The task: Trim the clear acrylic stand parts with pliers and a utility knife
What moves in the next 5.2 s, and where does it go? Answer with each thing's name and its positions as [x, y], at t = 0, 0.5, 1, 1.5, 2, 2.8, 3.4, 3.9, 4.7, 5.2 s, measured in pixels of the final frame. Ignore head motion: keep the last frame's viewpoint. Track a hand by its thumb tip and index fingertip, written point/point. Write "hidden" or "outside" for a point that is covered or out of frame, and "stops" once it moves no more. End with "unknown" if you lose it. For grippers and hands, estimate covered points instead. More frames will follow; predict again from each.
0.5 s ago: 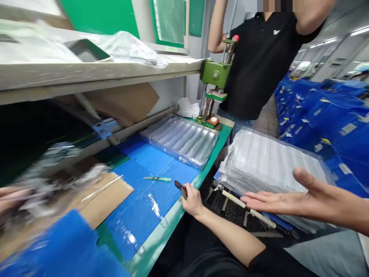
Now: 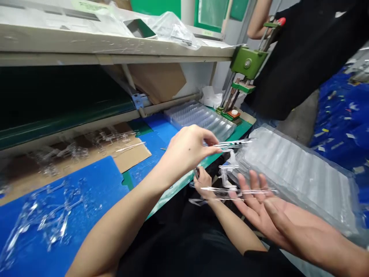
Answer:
dark cutting pliers: [197, 172] [202, 164] [205, 160] [172, 139] stops
green utility knife: [170, 150] [170, 150] [170, 150] [170, 150] [163, 148] [159, 171] [160, 175] [157, 177] [151, 188] [151, 188]
clear acrylic stand part: [164, 170] [164, 170] [164, 170] [164, 168] [151, 173] [137, 190] [137, 189] [138, 189] [125, 201] [121, 203]
left hand: [221, 149]/[219, 149] [227, 124]/[225, 118] [170, 181]/[170, 181] [163, 165]/[160, 168] [150, 178]/[150, 174] [126, 181]/[126, 170] [130, 179]/[132, 168] [134, 192]/[141, 185] [140, 196]/[142, 189] [138, 198]/[142, 190]

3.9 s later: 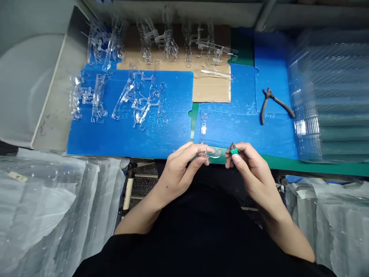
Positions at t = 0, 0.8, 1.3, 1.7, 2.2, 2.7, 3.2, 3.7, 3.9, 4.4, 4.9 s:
green utility knife: [234, 152] [225, 169] [225, 170] [232, 167] [239, 164] [225, 182] [222, 182] [224, 176] [233, 166] [237, 154] [244, 161]
clear acrylic stand part: [208, 153] [190, 156] [186, 156] [184, 157] [206, 173] [212, 178] [211, 177] [211, 178] [211, 178] [173, 154] [194, 149]
left hand: [203, 157]/[214, 152] [206, 167]/[215, 164] [202, 166]/[213, 165] [202, 166]/[209, 166] [206, 177]/[211, 180] [211, 184]/[209, 189] [210, 183]/[206, 188] [210, 182]/[209, 187] [211, 184]/[210, 188] [143, 146]/[161, 156] [186, 170]/[178, 137]
right hand: [234, 154]/[229, 154] [231, 179]/[216, 153] [232, 180]/[216, 154] [235, 178]/[217, 158] [234, 170]/[231, 155] [232, 187]/[221, 173] [228, 190]/[217, 175] [228, 185]/[221, 171] [232, 176]/[228, 164] [217, 159]/[218, 152] [217, 158]/[219, 160]

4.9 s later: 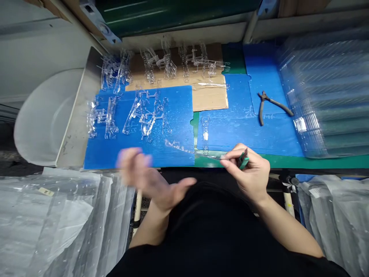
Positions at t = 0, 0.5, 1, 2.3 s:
green utility knife: [243, 159] [226, 162] [215, 171] [238, 175]
clear acrylic stand part: [197, 152] [184, 159] [180, 160] [206, 178]
left hand: [191, 170]/[182, 143] [199, 167]/[202, 167] [208, 175]/[201, 169] [209, 184]/[210, 188]
right hand: [219, 159]/[221, 161] [224, 166]/[215, 161] [223, 175]/[209, 159] [211, 183]/[212, 179]

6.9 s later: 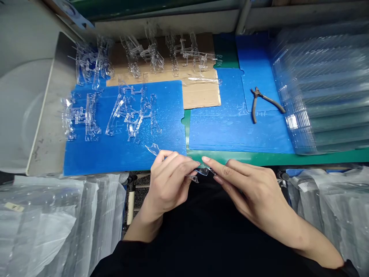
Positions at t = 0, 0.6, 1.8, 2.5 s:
green utility knife: [212, 172] hidden [214, 186] [212, 191]
clear acrylic stand part: [176, 162] [176, 165] [202, 190] [202, 192]
left hand: [195, 170]/[198, 167] [196, 176]/[201, 175] [201, 191]/[207, 200] [199, 194]/[201, 200]
right hand: [219, 178]/[203, 158] [223, 178]/[207, 163] [224, 197]/[209, 175] [225, 202]/[206, 179]

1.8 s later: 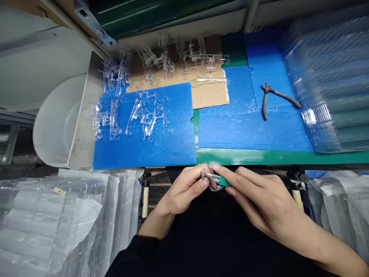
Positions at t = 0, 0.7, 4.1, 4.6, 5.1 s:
dark cutting pliers: [273, 96] [273, 96] [273, 96] [275, 91] [238, 111]
green utility knife: [221, 181] [220, 185] [224, 114] [240, 108] [240, 108]
clear acrylic stand part: [212, 80] [212, 80] [212, 80] [200, 72] [184, 127]
clear acrylic stand part: [212, 58] [212, 58] [212, 58] [210, 38] [207, 138]
right hand: [230, 187]/[215, 165] [231, 192]/[212, 169] [235, 114]/[246, 109] [275, 103]/[282, 97] [242, 120]/[241, 118]

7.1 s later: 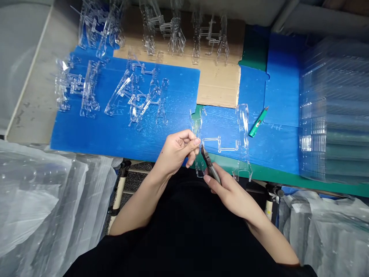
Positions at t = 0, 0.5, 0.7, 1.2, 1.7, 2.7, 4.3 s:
dark cutting pliers: [210, 165] [214, 163] [221, 159] [230, 160] [238, 165] [241, 168] [240, 163]
clear acrylic stand part: [198, 142] [203, 143] [210, 143] [218, 138] [215, 119] [231, 114] [231, 114]
clear acrylic stand part: [244, 140] [243, 142] [243, 144] [244, 136] [244, 136] [229, 135] [227, 144]
clear zigzag plastic runner: [220, 144] [223, 144] [227, 141] [232, 136] [232, 136] [251, 135] [249, 147]
left hand: [204, 138]/[194, 148] [210, 137]/[200, 148] [220, 136]/[207, 145] [230, 137]/[215, 143] [224, 113]/[211, 118] [242, 137]/[225, 139] [237, 148]/[224, 153]
right hand: [203, 174]/[203, 176] [207, 172]/[208, 178] [210, 167]/[214, 173] [219, 169]/[221, 172] [225, 174]/[226, 177] [227, 176]/[226, 178] [228, 173]/[229, 178]

